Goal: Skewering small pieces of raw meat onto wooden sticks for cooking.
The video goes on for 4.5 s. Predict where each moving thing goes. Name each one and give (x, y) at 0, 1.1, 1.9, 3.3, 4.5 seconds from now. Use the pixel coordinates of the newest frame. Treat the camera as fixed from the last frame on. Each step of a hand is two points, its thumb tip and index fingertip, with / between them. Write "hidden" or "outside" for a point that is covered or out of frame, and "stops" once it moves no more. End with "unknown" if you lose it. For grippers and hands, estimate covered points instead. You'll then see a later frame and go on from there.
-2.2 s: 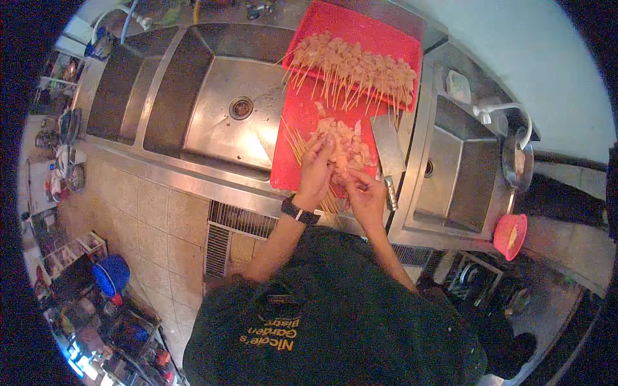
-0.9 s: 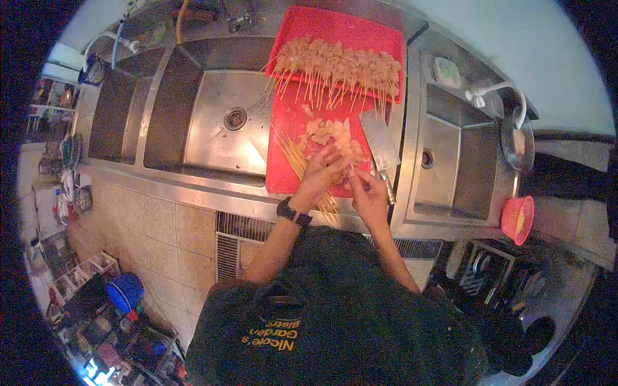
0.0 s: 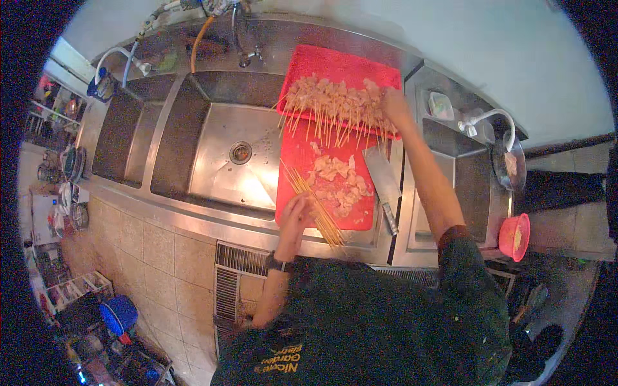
wooden skewer: hidden (316, 219) (381, 217) (381, 211) (332, 233)
small piece of raw meat: hidden hidden hidden (339, 183) (307, 204)
left hand: (301, 199)/(307, 194) (296, 209)/(296, 202) (357, 163)/(345, 160) (340, 186)/(341, 176) (299, 206)/(308, 191)
right hand: (379, 96)/(377, 95) (324, 226)/(328, 223) (389, 230)/(381, 230) (391, 235)/(388, 224) (353, 253)/(349, 241)

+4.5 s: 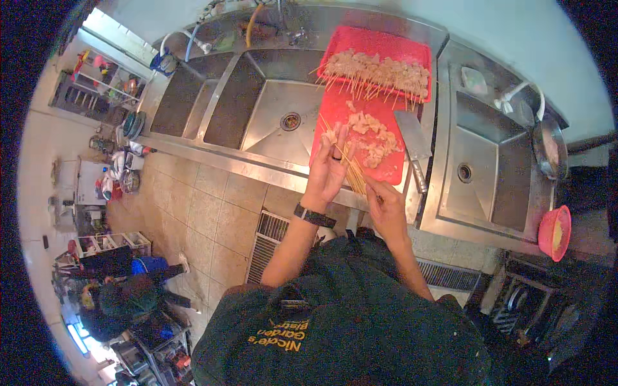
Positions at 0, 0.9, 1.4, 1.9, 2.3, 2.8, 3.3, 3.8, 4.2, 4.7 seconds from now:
wooden skewer: (352, 167) (357, 174) (364, 177) (377, 181) (414, 172) (417, 174) (386, 152) (385, 157) stops
small piece of raw meat: (331, 138) (339, 149) (349, 153) (376, 175) (415, 176) (419, 178) (392, 161) (392, 165) stops
left hand: (323, 137)/(333, 128) (326, 144)/(341, 145) (339, 145)/(351, 154) (372, 169)/(379, 169) (377, 142)/(375, 132) (366, 132)/(365, 129) (358, 130)/(363, 126) (364, 131)/(371, 124) (367, 134)/(374, 130) (365, 129)/(377, 131)
right hand: (371, 190)/(368, 179) (374, 198)/(371, 184) (376, 198)/(374, 186) (377, 190)/(377, 181) (416, 187)/(414, 181) (423, 188)/(421, 185) (399, 171)/(400, 162) (401, 176)/(401, 168) stops

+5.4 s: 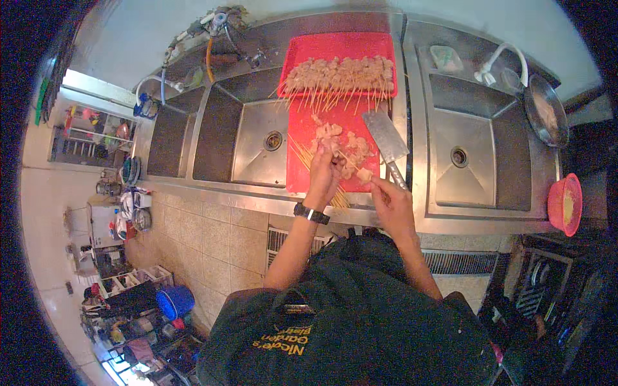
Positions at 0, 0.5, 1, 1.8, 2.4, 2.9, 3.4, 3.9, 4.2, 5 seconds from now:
wooden skewer: (355, 167) (359, 170) (364, 171) (384, 164) (375, 179) (375, 182) (373, 184) (370, 180) (361, 186) (364, 192)
small piece of raw meat: (364, 175) (367, 176) (367, 174) (386, 169) hidden hidden hidden hidden hidden hidden
small piece of raw meat: (330, 145) (340, 153) (354, 159) (380, 155) hidden hidden hidden hidden hidden hidden
left hand: (325, 142)/(336, 140) (339, 147)/(345, 155) (354, 155)/(358, 163) (354, 167)/(358, 160) (368, 179)/(367, 167) (370, 185)/(371, 180) (370, 190)/(366, 181) (350, 178)/(355, 167) (347, 184)/(351, 175) (361, 195)/(362, 186)
right hand: (375, 186)/(375, 178) (376, 189)/(377, 178) (372, 187)/(373, 178) (390, 182)/(387, 177) (370, 186)/(374, 175) (376, 180)/(370, 180) (380, 184)/(372, 182) (385, 191)/(383, 182) (379, 196)/(380, 185) (376, 199)/(377, 192)

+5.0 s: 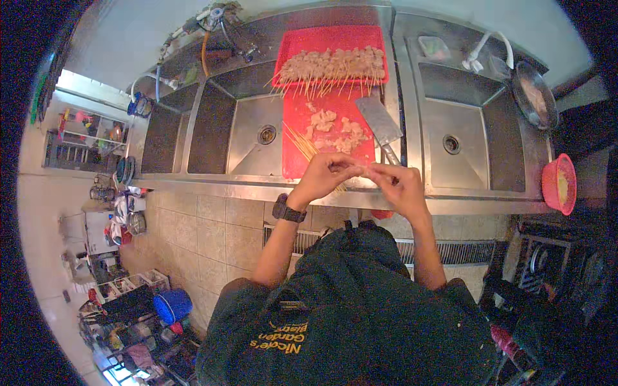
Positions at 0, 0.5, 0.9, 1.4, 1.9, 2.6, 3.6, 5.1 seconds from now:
wooden skewer: (361, 170) (371, 160) (365, 161) (365, 162) (353, 168) (355, 172) (383, 174) (345, 156)
small piece of raw meat: hidden hidden hidden hidden (354, 168) (356, 173) (384, 178) (351, 162)
small piece of raw meat: hidden (366, 152) (361, 154) (361, 157) (346, 157) (352, 162) (380, 162) (333, 139)
left hand: (358, 173)/(359, 165) (360, 155)/(366, 149) (350, 145)/(359, 140) (357, 151)/(362, 148) (334, 145)/(340, 140) (347, 152)/(353, 150) (314, 130)/(308, 129) (291, 102)/(307, 89)
right hand: (374, 175)/(374, 168) (376, 168)/(375, 160) (371, 169)/(373, 160) (368, 169)/(370, 160) (367, 185)/(364, 178) (365, 189)/(362, 182) (391, 194)/(388, 191) (370, 187)/(368, 170)

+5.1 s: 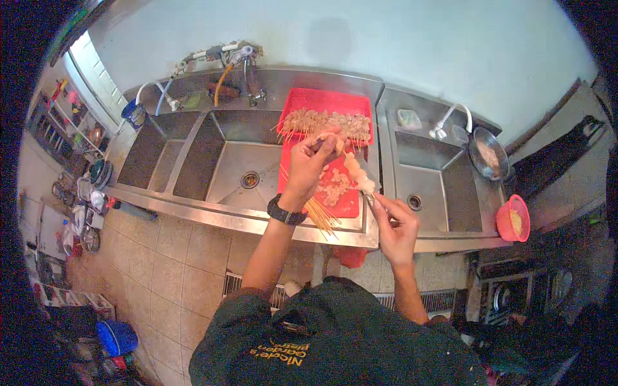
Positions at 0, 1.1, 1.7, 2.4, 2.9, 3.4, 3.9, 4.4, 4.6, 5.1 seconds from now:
wooden skewer: (362, 181) (366, 184) (368, 186) (367, 189) (365, 191) (365, 181) (364, 181) (359, 186) (368, 170) (355, 122)
small piece of raw meat: (366, 186) (369, 190) (370, 193) (369, 197) (368, 199) (368, 191) (367, 193) (361, 190) (370, 176) hidden
small piece of raw meat: (354, 168) (363, 178) (366, 182) (366, 187) (365, 189) (364, 173) (363, 174) (356, 180) (366, 167) hidden
small piece of raw meat: (334, 144) (350, 151) (361, 160) (361, 169) (360, 174) (361, 158) (360, 158) (354, 168) (363, 157) hidden
left hand: (330, 136)/(337, 130) (347, 149)/(361, 152) (358, 160)/(370, 161) (351, 162)/(361, 159) (355, 164)/(364, 167) (364, 181)/(369, 174) (362, 184)/(363, 175) (309, 214)/(311, 208) (286, 241)/(287, 237) (279, 242)/(280, 240)
right hand: (379, 205)/(379, 192) (377, 207)/(377, 197) (374, 210)/(375, 202) (376, 214)/(378, 204) (372, 215)/(373, 206) (369, 209)/(368, 201) (366, 207)/(365, 201) (364, 206)/(365, 200) (375, 188)/(373, 183) (354, 119)/(357, 121)

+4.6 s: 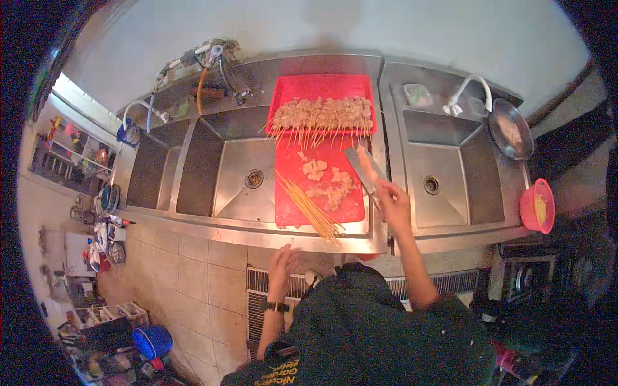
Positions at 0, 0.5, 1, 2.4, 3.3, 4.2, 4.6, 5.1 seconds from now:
wooden skewer: (370, 169) (355, 105) hidden hidden hidden hidden hidden hidden
wooden skewer: hidden hidden hidden (336, 218) (354, 190) (359, 194) (353, 189) (352, 185)
left hand: (288, 252)/(290, 245) (280, 255)/(283, 250) (288, 241)/(288, 235) (328, 206)/(326, 204) (343, 186)/(344, 179) (349, 204)/(341, 201) (338, 182)/(338, 176) (340, 181)/(339, 178)
right hand: (379, 189)/(378, 183) (353, 102)/(358, 103) (362, 141)/(361, 136) (346, 223)/(345, 222) (366, 192)/(363, 191) (374, 197)/(372, 194) (363, 192)/(362, 190) (363, 191)/(362, 189)

